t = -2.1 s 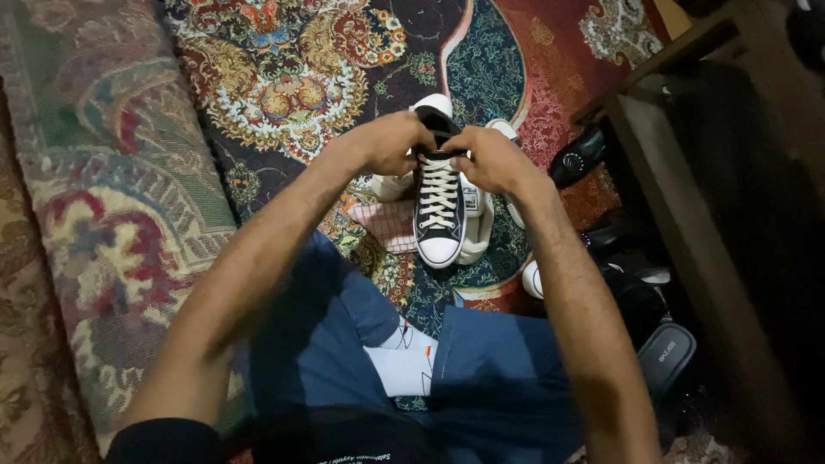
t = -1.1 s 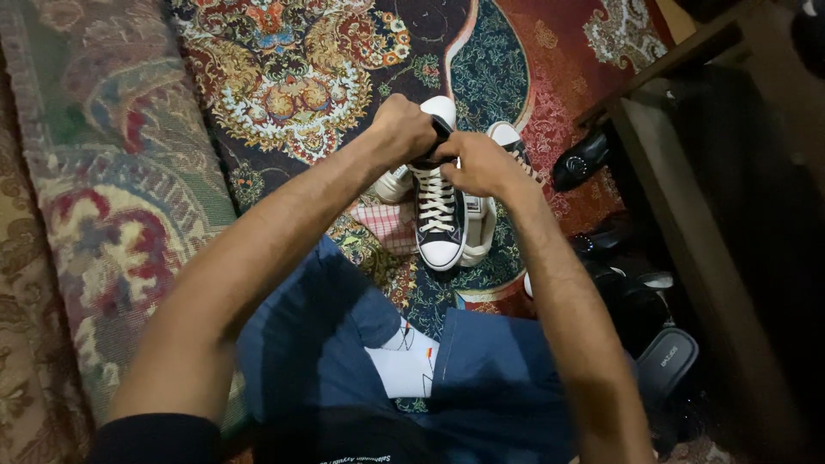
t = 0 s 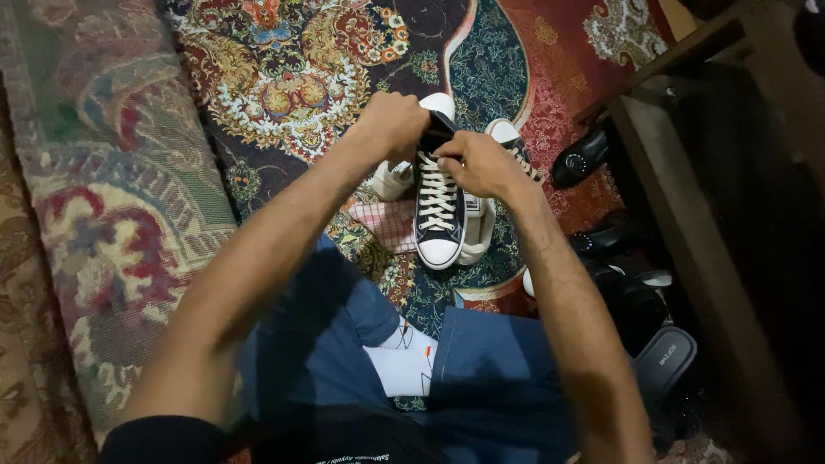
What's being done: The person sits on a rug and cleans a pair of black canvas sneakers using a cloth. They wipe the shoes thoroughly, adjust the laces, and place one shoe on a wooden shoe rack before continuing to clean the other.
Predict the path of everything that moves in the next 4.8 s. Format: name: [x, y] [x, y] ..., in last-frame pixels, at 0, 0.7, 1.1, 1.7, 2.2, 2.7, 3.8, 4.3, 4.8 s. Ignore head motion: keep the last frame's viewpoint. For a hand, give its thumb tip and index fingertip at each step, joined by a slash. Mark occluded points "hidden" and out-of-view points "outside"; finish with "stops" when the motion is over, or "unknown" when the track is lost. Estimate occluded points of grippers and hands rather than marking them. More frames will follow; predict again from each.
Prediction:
black high-top canvas sneaker with white laces: [438, 193] [438, 193] [435, 193] [436, 194] [437, 193] [436, 190] [432, 193] [365, 156] [335, 137]
left hand: [409, 137]/[413, 128] [439, 176]/[432, 160] [446, 176]/[445, 158] [450, 179]/[448, 166] [449, 177]/[445, 164] [447, 163]/[433, 161] [441, 180]/[433, 170] [343, 115]/[330, 119] [295, 121]/[288, 133]
right hand: [441, 162]/[434, 161] [466, 144]/[448, 142] [454, 140]/[447, 138] [465, 143]/[469, 151] [452, 143]/[466, 140] [460, 124]/[458, 128] [469, 151]/[464, 137] [420, 180]/[429, 166] [391, 247]/[397, 215]

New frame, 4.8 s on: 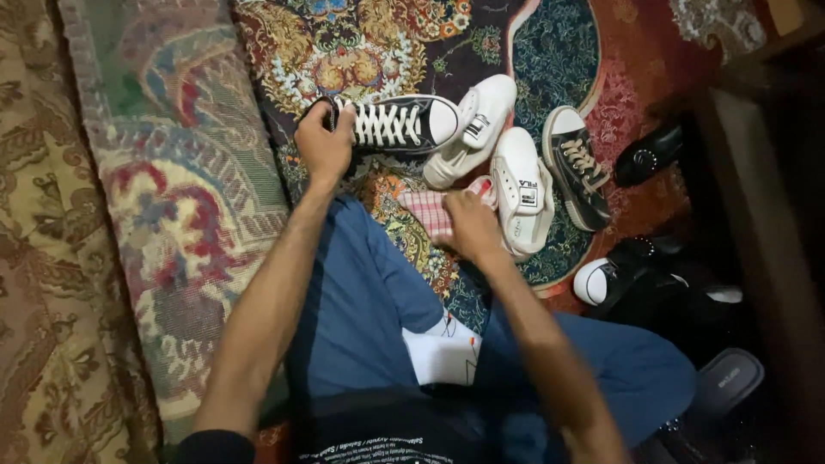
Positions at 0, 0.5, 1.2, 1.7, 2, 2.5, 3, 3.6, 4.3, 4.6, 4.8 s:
black high-top canvas sneaker with white laces: [389, 125] [386, 128] [333, 116] [353, 110] [354, 145] [354, 145] [354, 145] [354, 145] [371, 127] [391, 124] [354, 127]
red and white checkered cloth: [438, 213] [435, 194] [359, 81] [420, 133] [444, 154] [459, 211] [525, 204] [426, 131] [451, 69] [343, 118] [369, 118]
left hand: [349, 107]/[340, 119] [347, 116]/[341, 125] [332, 117]/[326, 108] [337, 108]/[356, 110] [428, 161]/[412, 179] [467, 179]/[451, 162] [470, 183]/[482, 68] [419, 118]/[410, 107] [326, 131]/[322, 91] [319, 119]/[322, 126] [332, 129]/[335, 123]
right hand: [436, 242]/[445, 209] [442, 184]/[443, 182] [389, 52]/[372, 63] [424, 136]/[423, 118] [447, 144]/[446, 127] [465, 219]/[515, 126] [548, 183]/[509, 99] [476, 110]/[466, 113] [439, 100]/[454, 76] [375, 148]/[340, 117] [388, 144]/[355, 138]

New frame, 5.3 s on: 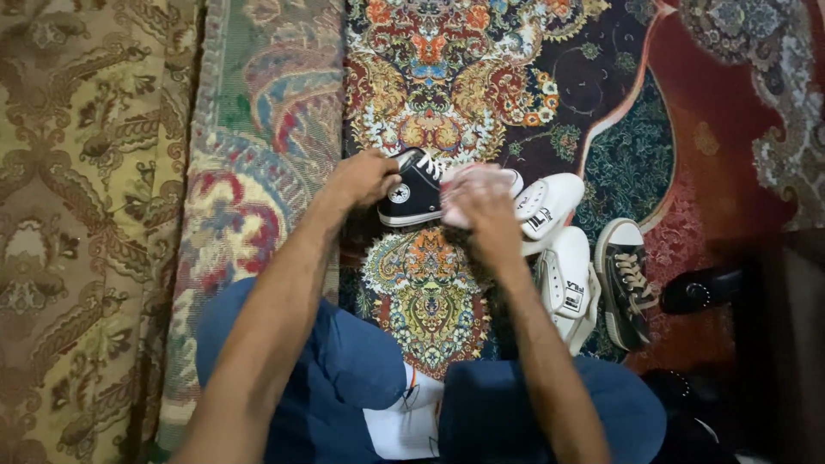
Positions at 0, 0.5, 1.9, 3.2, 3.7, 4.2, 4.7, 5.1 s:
black high-top canvas sneaker with white laces: [432, 188] [451, 179] [439, 175] [432, 201] [441, 169] [461, 175] [466, 176] [455, 173]
red and white checkered cloth: [472, 192] [471, 183] [436, 200] [473, 205] [479, 168] [507, 156] [528, 171] [505, 182]
left hand: [398, 182]/[401, 178] [428, 162]/[421, 170] [400, 162]/[396, 166] [420, 182]/[394, 190] [442, 198]/[428, 194] [436, 208]/[447, 205] [444, 214]/[457, 212] [429, 205]/[444, 202]
right hand: [482, 209]/[450, 188] [465, 219]/[467, 184] [437, 225]/[425, 206] [482, 224]/[454, 223] [503, 196]/[491, 156] [523, 190]/[523, 145] [529, 184]/[532, 171] [508, 212]/[499, 187]

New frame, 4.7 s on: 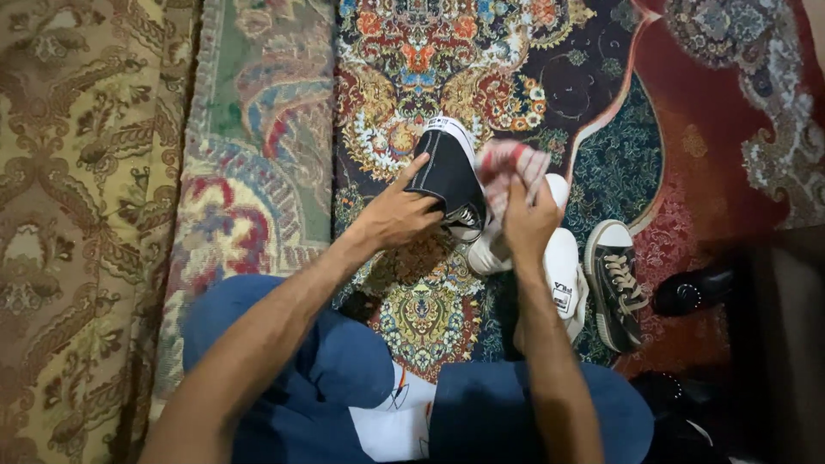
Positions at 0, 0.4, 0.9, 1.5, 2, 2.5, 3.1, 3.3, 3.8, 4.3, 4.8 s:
black high-top canvas sneaker with white laces: [450, 178] [439, 176] [440, 176] [449, 180] [446, 192] [441, 190] [432, 181] [434, 182] [435, 183] [420, 199] [419, 206]
red and white checkered cloth: [511, 173] [489, 184] [493, 185] [493, 156] [490, 164] [476, 164] [480, 183] [482, 170] [482, 169] [490, 183] [477, 195]
left hand: [429, 216]/[442, 214] [415, 208]/[430, 204] [421, 208]/[432, 205] [436, 219]/[446, 222] [445, 235]/[450, 240] [459, 260]/[453, 246] [448, 231]/[452, 230] [454, 231]/[452, 230] [452, 230]/[456, 229] [419, 224]/[431, 187] [400, 194]/[395, 184]
right hand: [511, 185]/[515, 173] [492, 213]/[483, 189] [498, 215]/[489, 182] [495, 187]/[497, 164] [482, 199]/[466, 182] [472, 194]/[476, 189] [463, 209]/[469, 191] [470, 198]/[473, 182] [470, 200]/[473, 185] [488, 217]/[481, 200] [468, 225]/[463, 202]

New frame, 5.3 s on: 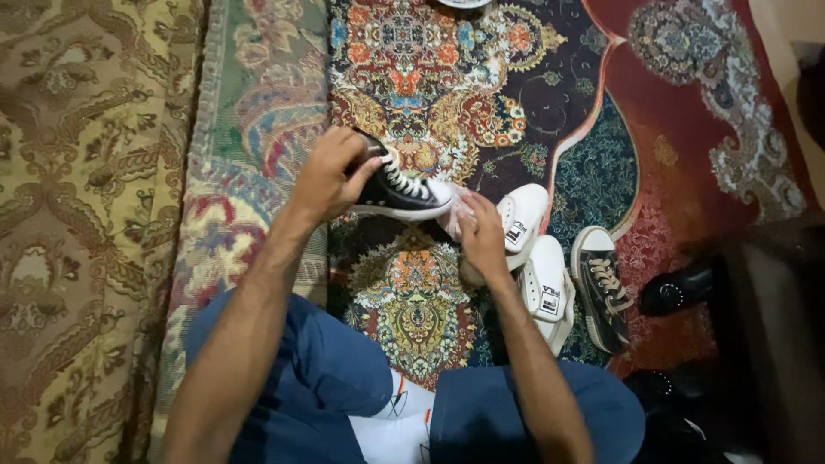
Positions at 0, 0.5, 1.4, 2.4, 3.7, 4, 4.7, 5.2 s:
black high-top canvas sneaker with white laces: [391, 184] [409, 199] [388, 146] [404, 153] [410, 161] [412, 161] [433, 160] [443, 169]
red and white checkered cloth: [455, 215] [466, 201] [459, 198] [445, 199] [440, 194] [438, 200] [462, 185] [457, 188]
left hand: [380, 162]/[364, 162] [393, 160]/[371, 163] [415, 188]/[403, 189] [415, 178]/[395, 163] [410, 211]/[428, 188] [415, 216]/[427, 192] [401, 174]/[404, 146] [424, 193]/[431, 162]
right hand: [459, 213]/[460, 197] [472, 213]/[482, 198] [464, 203]/[463, 198] [443, 224]/[438, 218] [419, 221]/[442, 187] [427, 224]/[436, 199] [442, 206]/[460, 172] [444, 207]/[441, 184]

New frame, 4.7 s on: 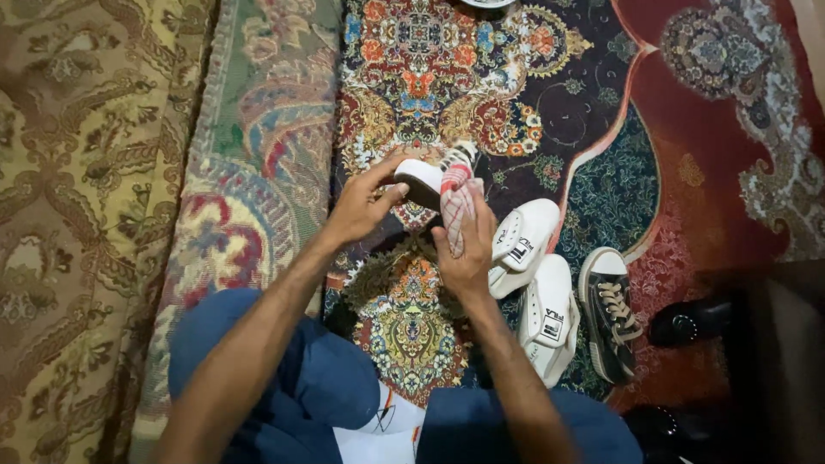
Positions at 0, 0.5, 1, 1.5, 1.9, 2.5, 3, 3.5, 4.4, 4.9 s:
black high-top canvas sneaker with white laces: [434, 174] [443, 185] [436, 200] [418, 186] [427, 192] [419, 198] [417, 214] [412, 214] [435, 206] [468, 226]
red and white checkered cloth: [459, 206] [456, 208] [424, 225] [439, 215] [451, 219] [462, 222] [460, 217] [443, 220] [456, 249] [456, 249]
left hand: [399, 187]/[405, 157] [421, 209]/[430, 177] [366, 195]/[400, 165] [354, 189]/[365, 153] [400, 221]/[390, 149] [408, 225]/[377, 197] [389, 260]/[377, 206] [384, 259]/[375, 206] [395, 199]/[395, 185] [411, 209]/[415, 203]
right hand: [438, 225]/[460, 190] [442, 225]/[439, 201] [433, 253]/[415, 225] [446, 242]/[432, 213] [454, 250]/[452, 219] [463, 256]/[466, 217] [462, 251]/[456, 212] [452, 250]/[435, 222] [489, 212]/[490, 195] [515, 248]/[512, 244]

